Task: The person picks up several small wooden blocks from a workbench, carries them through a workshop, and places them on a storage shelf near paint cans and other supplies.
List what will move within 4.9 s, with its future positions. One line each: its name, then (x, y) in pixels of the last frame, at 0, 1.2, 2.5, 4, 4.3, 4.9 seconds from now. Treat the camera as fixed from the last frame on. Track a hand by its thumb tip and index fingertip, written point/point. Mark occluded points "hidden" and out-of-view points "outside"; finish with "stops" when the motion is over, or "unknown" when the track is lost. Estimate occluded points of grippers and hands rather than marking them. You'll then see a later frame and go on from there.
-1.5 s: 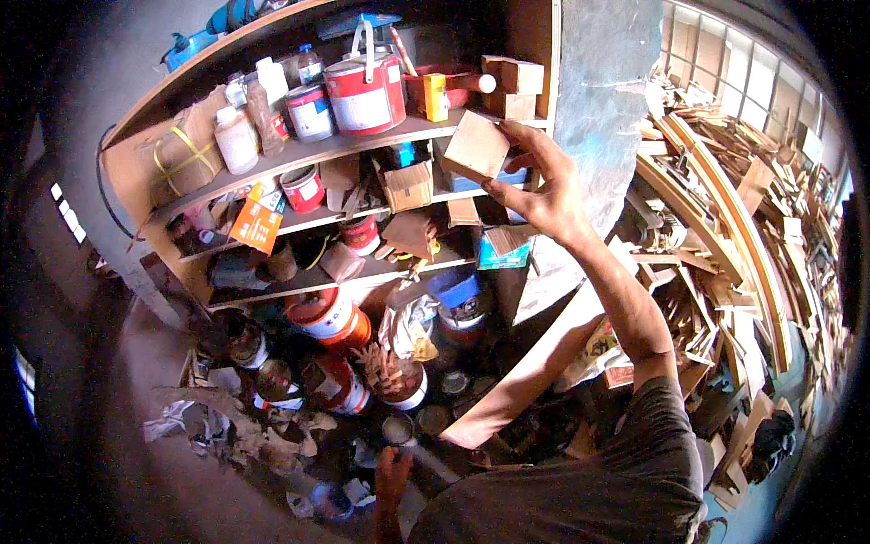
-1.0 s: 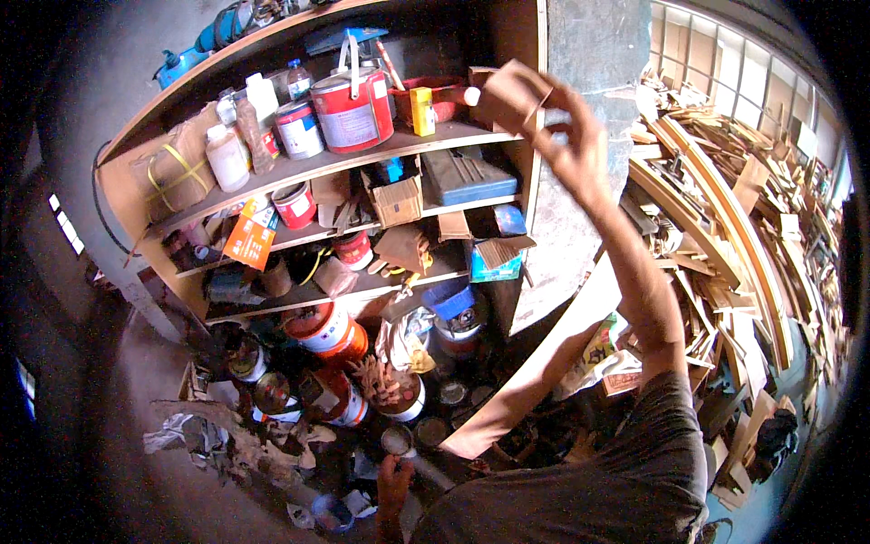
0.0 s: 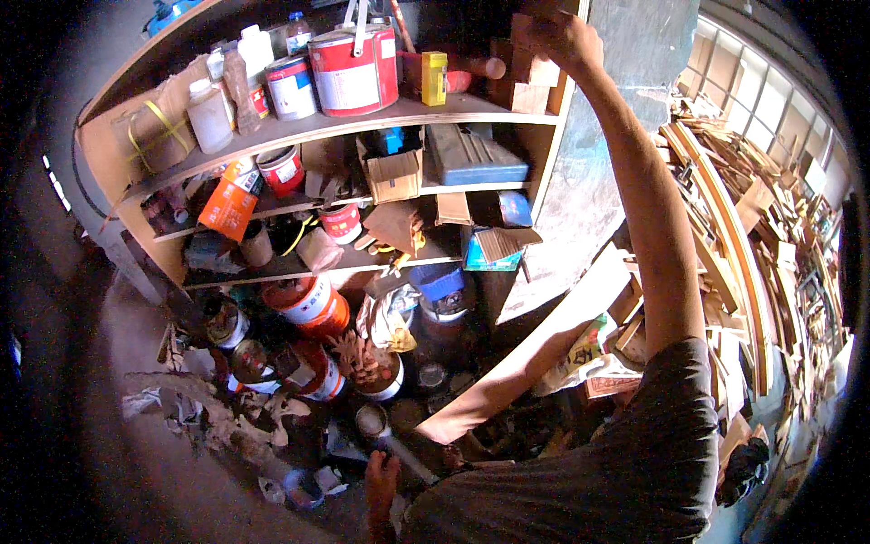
left hand: (398, 457)/(388, 457) (398, 453)/(385, 451) (443, 532)/(436, 513) outside outside unknown
right hand: (530, 25)/(542, 19) (543, 30)/(561, 15) unknown

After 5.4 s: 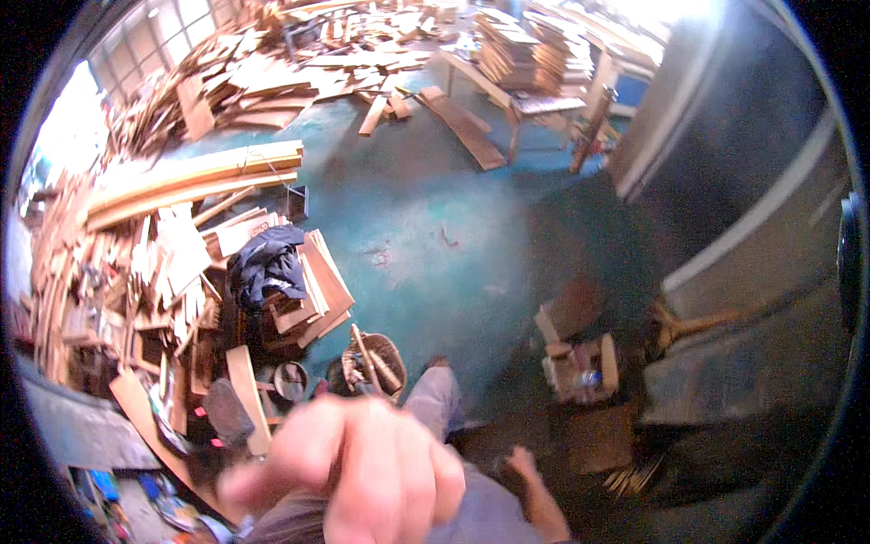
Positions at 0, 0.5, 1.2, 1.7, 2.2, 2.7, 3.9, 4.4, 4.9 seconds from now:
left hand: (262, 481)/(285, 505) (426, 362)/(414, 370) (460, 343)/(461, 347) (477, 319)/(476, 324) (475, 314)/(471, 323) (456, 322)/(453, 314) (407, 245)/(403, 251) (403, 202)/(401, 209) (417, 177)/(421, 184)
right hand: (505, 458)/(511, 451) (545, 390)/(547, 388) (538, 264)/(541, 267) (479, 230)/(478, 231) (516, 241)/(516, 240) (522, 276)/(520, 277) (486, 205)/(483, 208) (532, 259)/(532, 262) (486, 273)/(482, 282)

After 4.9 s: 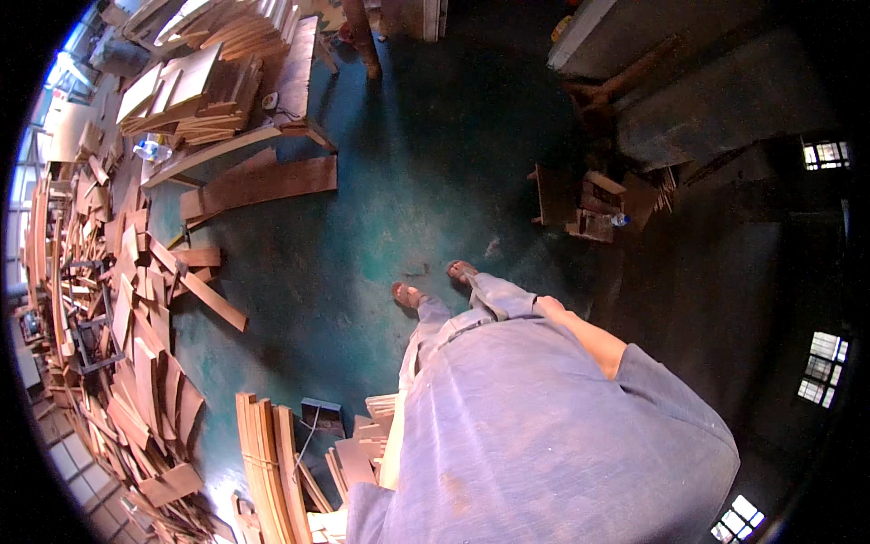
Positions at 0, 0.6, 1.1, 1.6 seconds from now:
left hand: (420, 356)/(415, 343) (443, 330)/(440, 325) (452, 357)/(453, 362) (358, 386)/(347, 376)
right hand: (532, 301)/(531, 304) (542, 280)/(540, 278) (516, 223)/(512, 217) (366, 278)/(374, 288)

